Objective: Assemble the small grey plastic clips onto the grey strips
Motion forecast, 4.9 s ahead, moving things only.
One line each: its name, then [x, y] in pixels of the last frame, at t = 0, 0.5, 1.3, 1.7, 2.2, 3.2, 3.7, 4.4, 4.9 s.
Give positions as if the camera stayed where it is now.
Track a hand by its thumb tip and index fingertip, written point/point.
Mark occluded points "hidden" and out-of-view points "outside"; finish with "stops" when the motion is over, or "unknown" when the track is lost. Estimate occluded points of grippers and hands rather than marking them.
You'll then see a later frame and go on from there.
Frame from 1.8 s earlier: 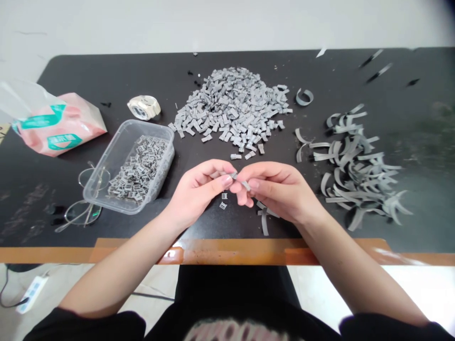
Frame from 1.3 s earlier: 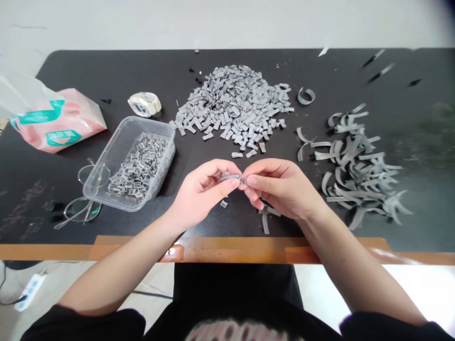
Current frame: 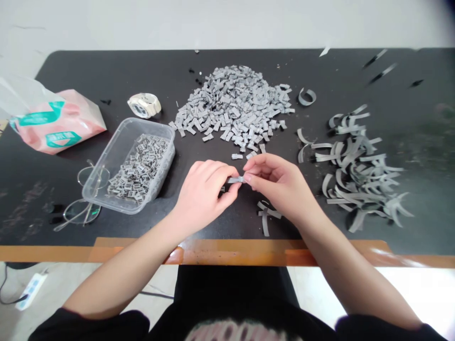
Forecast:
grey strip with clip: [237, 180] [242, 180] [240, 176] [241, 178] [238, 182] [238, 177] [238, 178] [237, 182] [243, 163]
left hand: [238, 182]/[236, 181] [241, 185]/[240, 182] [240, 177]/[236, 185] [243, 184]/[241, 184] [242, 189]/[226, 194] [242, 181]/[240, 179] [240, 179]/[240, 176] [238, 185]/[238, 186] [228, 180]/[229, 179]
right hand: [243, 178]/[244, 172] [233, 187]/[231, 186] [238, 184]/[244, 175] [245, 178]/[250, 176] [246, 175]/[250, 177] [240, 181]/[243, 178] [241, 179]/[241, 178] [240, 180]/[243, 184] [245, 168]/[249, 163]

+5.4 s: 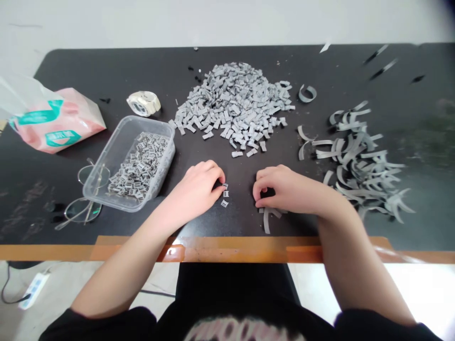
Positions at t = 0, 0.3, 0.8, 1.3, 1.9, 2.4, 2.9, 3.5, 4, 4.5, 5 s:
grey strip: [259, 202] [253, 181] [245, 168] [245, 179] [247, 178] [241, 175] [241, 172] [239, 180] [239, 179] [236, 181] [235, 174]
small grey plastic clip: [225, 187] [226, 184] [237, 177] [241, 180] [241, 179] [238, 176] [237, 172] [242, 179] [241, 178] [241, 180] [238, 174]
left hand: [223, 185]/[222, 186] [223, 185]/[223, 184] [235, 181]/[233, 181] [240, 185]/[237, 183] [240, 184]/[238, 183] [232, 177]/[237, 177] [236, 176]/[236, 172] [248, 183]/[244, 180] [244, 182]/[240, 178] [238, 183]/[241, 182] [234, 176]/[233, 175]
right hand: [258, 202]/[262, 205] [246, 169]/[249, 173] [243, 172]/[237, 163] [244, 185]/[246, 178] [243, 179]/[243, 175] [243, 170]/[237, 167] [248, 166]/[245, 163] [246, 182]/[246, 185] [248, 184]/[248, 185] [239, 180]/[245, 176] [237, 177]/[237, 163]

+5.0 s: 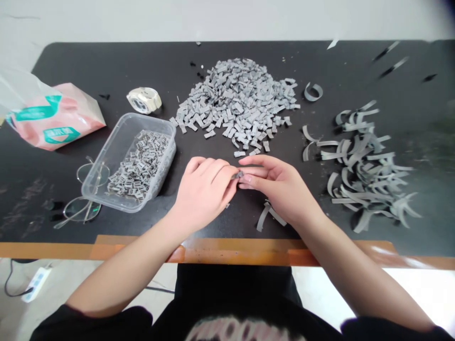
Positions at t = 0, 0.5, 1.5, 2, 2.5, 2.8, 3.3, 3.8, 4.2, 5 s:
grey strip: [238, 176] [240, 180] [236, 174] [240, 178] [237, 173] [236, 170] [244, 174] [239, 178] [235, 168] [242, 172]
small grey plastic clip: [240, 175] [242, 180] [238, 174] [242, 179] [235, 169] [229, 163] [243, 173] [238, 170] [235, 169] [242, 172]
left hand: [236, 177]/[236, 176] [238, 179]/[237, 180] [235, 176]/[235, 176] [241, 183]/[245, 178] [238, 173]/[239, 171] [229, 163]/[233, 163] [246, 177]/[247, 176] [239, 171]/[241, 180] [236, 169]/[235, 172] [234, 176]/[240, 164]
right hand: [240, 178]/[239, 164] [239, 180]/[233, 166] [239, 179]/[239, 172] [236, 184]/[232, 179] [239, 184]/[246, 192] [244, 182]/[250, 191] [252, 172]/[255, 170] [243, 174]/[237, 171] [241, 178]/[232, 182] [242, 182]/[244, 171]

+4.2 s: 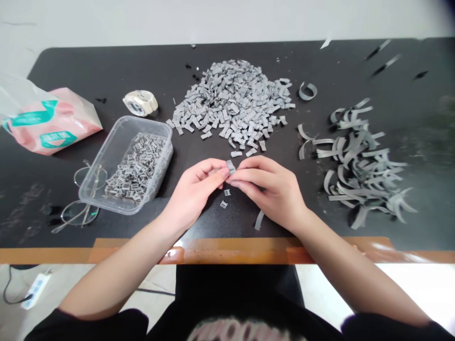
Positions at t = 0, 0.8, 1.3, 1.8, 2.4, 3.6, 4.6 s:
grey strip: [231, 168] [238, 172] [236, 175] [242, 177] [238, 182] [239, 184] [237, 179]
small grey plastic clip: [231, 169] [238, 172] [236, 175] [242, 177] [238, 182] [239, 184] [237, 179]
left hand: [232, 169]/[231, 172] [230, 176]/[236, 164] [232, 177]/[236, 174] [236, 184]/[242, 178] [231, 182]/[231, 181] [237, 181]/[230, 188] [232, 180]/[224, 191]
right hand: [237, 178]/[228, 182] [237, 182]/[240, 171] [236, 175]/[234, 178] [242, 177]/[244, 184] [237, 187]/[240, 190] [240, 190]/[253, 184] [233, 188]/[232, 184]

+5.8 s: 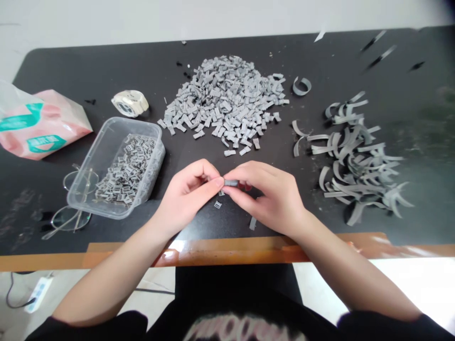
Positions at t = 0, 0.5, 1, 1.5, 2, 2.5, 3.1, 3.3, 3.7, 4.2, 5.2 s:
grey strip: [253, 223] [253, 223] [253, 223] [240, 207] [227, 197] [223, 190] [233, 173] [232, 177] [225, 181] [227, 180] [229, 178]
grey strip: [268, 219] [268, 219] [268, 219] [251, 209] [255, 202] [248, 198] [241, 195] [240, 194] [232, 206] [235, 195] [235, 194]
small grey plastic clip: [221, 193] [221, 193] [223, 193] [224, 193] [232, 195] [231, 190] [229, 177] stops
left hand: [225, 179]/[217, 189] [222, 175]/[212, 185] [224, 187]/[218, 187] [225, 192]/[222, 196] [238, 200]/[230, 200] [237, 198]/[227, 196] [229, 176]/[232, 181] [230, 180]/[224, 187] [230, 184]/[232, 176] [227, 183]/[231, 176] [230, 182]/[236, 178]
right hand: [226, 187]/[225, 190] [226, 182]/[223, 186] [243, 168]/[239, 151] [252, 193]/[255, 200] [236, 181]/[242, 178] [235, 175]/[234, 184] [232, 174]/[234, 178] [229, 180]/[230, 184] [226, 179]/[240, 191] [231, 170]/[236, 175] [233, 175]/[239, 177]

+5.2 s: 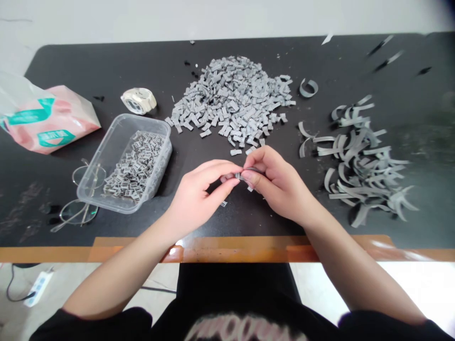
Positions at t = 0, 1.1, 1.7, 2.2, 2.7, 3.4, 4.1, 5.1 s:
grey strip: [243, 174] [230, 168] [237, 171] [241, 179] [242, 178] [230, 178] [232, 180] [236, 179]
grey strip: [250, 189] hidden hidden hidden [269, 180] hidden hidden hidden
small grey plastic clip: [237, 176] [229, 166] [231, 169] [235, 173] [234, 174] [239, 178] [239, 177] hidden
left hand: [238, 180]/[243, 176] [230, 171]/[228, 163] [234, 171]/[236, 166] [235, 174]/[239, 169] [236, 174]/[237, 169] [241, 184]/[241, 179] [237, 182]/[236, 183] [233, 180]/[232, 182]
right hand: [241, 173]/[247, 175] [238, 171]/[242, 186] [249, 164]/[238, 164] [242, 179]/[238, 181] [240, 178]/[236, 175] [238, 183]/[244, 180] [238, 173]/[240, 172] [238, 184]/[239, 186]

